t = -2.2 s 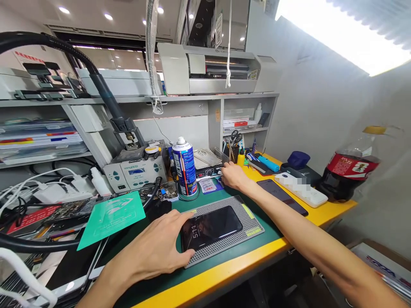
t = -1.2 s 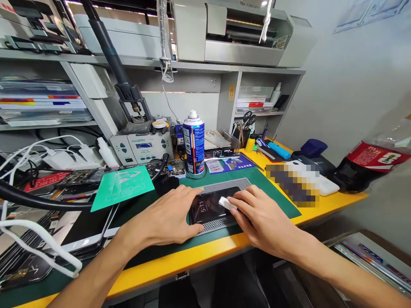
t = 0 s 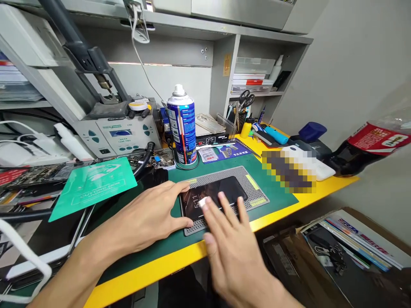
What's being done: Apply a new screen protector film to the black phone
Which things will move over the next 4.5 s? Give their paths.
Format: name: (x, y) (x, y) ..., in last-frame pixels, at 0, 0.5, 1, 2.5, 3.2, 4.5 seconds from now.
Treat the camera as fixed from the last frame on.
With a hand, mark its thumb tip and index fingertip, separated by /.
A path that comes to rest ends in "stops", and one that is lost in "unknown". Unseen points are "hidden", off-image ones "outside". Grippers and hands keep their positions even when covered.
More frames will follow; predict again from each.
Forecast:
small white cleaning wipe: (204, 203) (210, 199) (239, 195) (226, 174) (202, 185) (184, 192)
right hand: (211, 237)/(204, 205) (216, 233)/(209, 203) (248, 218)/(236, 192) (234, 195)/(226, 178) (205, 208)/(200, 187) (197, 214)/(184, 196)

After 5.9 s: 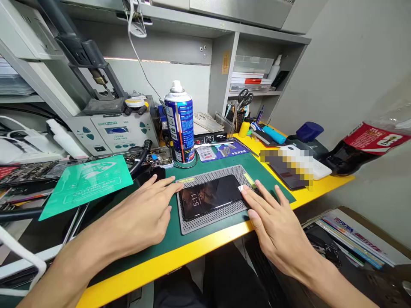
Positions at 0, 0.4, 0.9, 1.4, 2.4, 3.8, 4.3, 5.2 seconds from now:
small white cleaning wipe: (241, 188) (192, 203) (217, 191) (238, 186) (236, 185) (215, 178) (177, 199) (181, 209)
left hand: (169, 207)/(182, 185) (171, 208)/(182, 186) (173, 213)/(181, 184) (171, 211)/(182, 184) (189, 218)/(182, 186) (188, 217)/(183, 182) (189, 216)/(182, 176) (182, 224)/(186, 183)
right hand: (252, 213)/(241, 190) (192, 243)/(186, 210) (216, 221)/(212, 195) (244, 213)/(237, 190) (243, 206)/(233, 185) (219, 194)/(212, 179) (188, 222)/(176, 204) (185, 251)/(176, 219)

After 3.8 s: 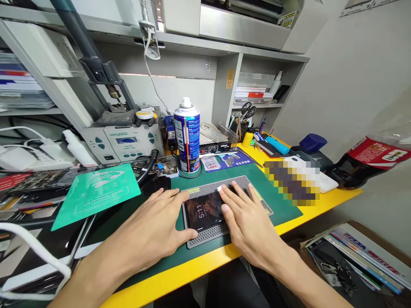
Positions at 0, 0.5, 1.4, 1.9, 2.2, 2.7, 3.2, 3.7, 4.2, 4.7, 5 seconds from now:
small white cleaning wipe: (220, 189) (183, 210) (186, 221) (229, 206) (244, 199) (229, 185) (181, 202) (191, 219) (246, 197) (231, 182) (207, 190)
left hand: (194, 230)/(188, 193) (194, 228)/(188, 187) (188, 237)/(192, 193) (192, 239)/(190, 192) (192, 240)/(190, 193) (197, 235)/(191, 192) (189, 231)/(188, 189) (189, 238)/(189, 194) stops
right hand: (224, 206)/(217, 190) (195, 235)/(181, 216) (191, 266)/(182, 232) (237, 236)/(227, 209) (256, 225)/(245, 201) (236, 202)/(228, 186) (187, 226)/(180, 206) (200, 261)/(188, 227) (259, 224)/(247, 199) (239, 198)/(231, 182) (212, 212)/(205, 193)

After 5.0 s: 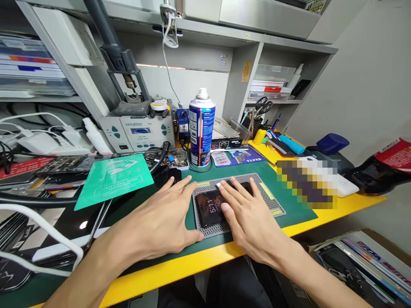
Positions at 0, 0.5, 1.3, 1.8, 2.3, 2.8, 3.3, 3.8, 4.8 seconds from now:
small white cleaning wipe: (219, 185) (195, 208) (254, 193) (246, 180) (208, 194) (202, 219) (257, 197) (247, 181) (198, 224)
left hand: (201, 231)/(199, 183) (197, 230)/(195, 184) (220, 264)/(232, 217) unknown
right hand: (224, 206)/(216, 187) (203, 244)/(191, 216) (265, 219)/(252, 196) (250, 197)/(242, 180) (214, 219)/(205, 198) (211, 263)/(197, 225) (269, 224)/(256, 199) (255, 199)/(245, 181) (214, 263)/(195, 232)

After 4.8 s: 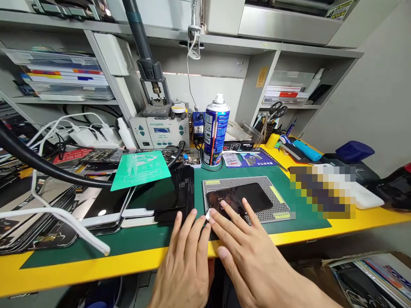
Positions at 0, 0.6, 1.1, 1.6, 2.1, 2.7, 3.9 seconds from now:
small white cleaning wipe: (209, 215) (262, 198) (262, 186) (257, 182) (231, 185) (207, 201) (266, 197)
left hand: (211, 249)/(211, 226) (217, 251)/(215, 223) (219, 247)/(212, 203) (218, 214)/(215, 184) (213, 214)/(210, 177) (211, 216)/(208, 177) (208, 220)/(208, 184)
right hand: (222, 251)/(206, 222) (274, 228)/(261, 202) (274, 207)/(260, 189) (270, 192)/(253, 182) (242, 203)/(229, 187) (218, 228)/(204, 207) (279, 228)/(267, 200)

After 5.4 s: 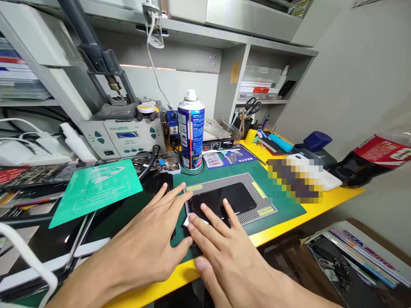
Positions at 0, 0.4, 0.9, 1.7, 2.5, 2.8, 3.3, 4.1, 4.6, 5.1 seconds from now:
small white cleaning wipe: (187, 222) (218, 209) (252, 196) (199, 189) (192, 216) (194, 217) (249, 198) (211, 187) (188, 208) (221, 208)
left hand: (189, 232)/(194, 192) (191, 234)/(192, 192) (194, 231)/(192, 192) (192, 224)/(185, 185) (188, 225)/(192, 192) (183, 226)/(193, 193) (195, 231)/(190, 194) (200, 228)/(191, 188) (190, 228)/(191, 190) (180, 225)/(189, 193)
right hand: (200, 261)/(185, 229) (229, 248)/(217, 215) (264, 225)/(251, 199) (206, 212)/(197, 192) (200, 256)/(189, 223) (204, 260)/(191, 224) (262, 227)/(248, 201) (220, 209)/(209, 191) (196, 242)/(184, 215) (232, 242)/(219, 213)

